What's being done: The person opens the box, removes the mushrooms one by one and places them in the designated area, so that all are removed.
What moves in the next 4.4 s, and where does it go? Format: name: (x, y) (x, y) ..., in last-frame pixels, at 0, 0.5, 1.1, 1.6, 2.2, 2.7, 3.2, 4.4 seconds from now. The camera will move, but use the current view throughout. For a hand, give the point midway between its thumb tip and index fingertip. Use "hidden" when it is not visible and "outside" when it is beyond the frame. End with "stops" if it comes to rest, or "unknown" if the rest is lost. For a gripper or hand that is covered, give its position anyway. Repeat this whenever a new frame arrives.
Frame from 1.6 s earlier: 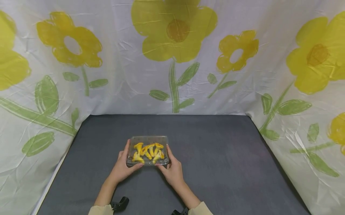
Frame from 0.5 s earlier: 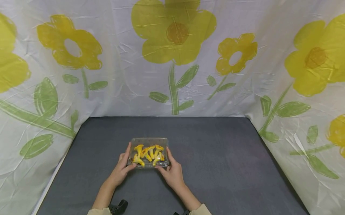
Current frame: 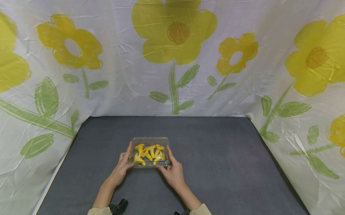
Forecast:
right hand: (159, 155) (160, 155) (162, 154) (163, 154) (164, 142) (164, 130) (163, 122) (165, 129)

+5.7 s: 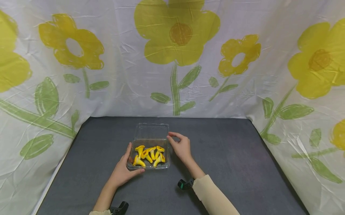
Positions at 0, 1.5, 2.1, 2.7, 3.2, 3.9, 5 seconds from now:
yellow chanterelle mushroom: (159, 152) (159, 152) (158, 151) (158, 151) (158, 149) (163, 142) (182, 137)
right hand: (165, 135) (158, 149) (157, 148) (158, 148) (158, 146) (163, 140) (182, 135)

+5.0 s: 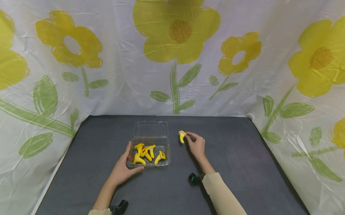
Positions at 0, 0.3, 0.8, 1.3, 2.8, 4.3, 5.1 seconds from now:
right hand: (182, 134) (181, 134) (181, 135) (181, 135) (180, 136) (157, 154) (157, 154)

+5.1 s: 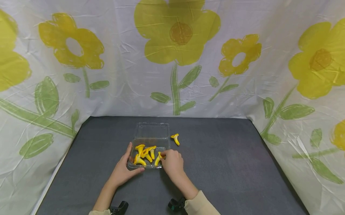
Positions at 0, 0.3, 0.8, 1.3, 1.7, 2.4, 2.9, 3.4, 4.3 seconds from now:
yellow chanterelle mushroom: (158, 158) (158, 158) (159, 156) (162, 150) (168, 146) (178, 143) (187, 139) (184, 138) (182, 139)
right hand: (157, 155) (158, 155) (158, 153) (161, 147) (167, 143) (178, 139) (186, 136) (183, 136) (183, 136)

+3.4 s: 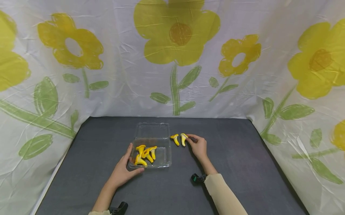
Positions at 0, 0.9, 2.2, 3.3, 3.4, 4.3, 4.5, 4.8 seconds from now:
right hand: (183, 136) (182, 136) (177, 136) (149, 145) stops

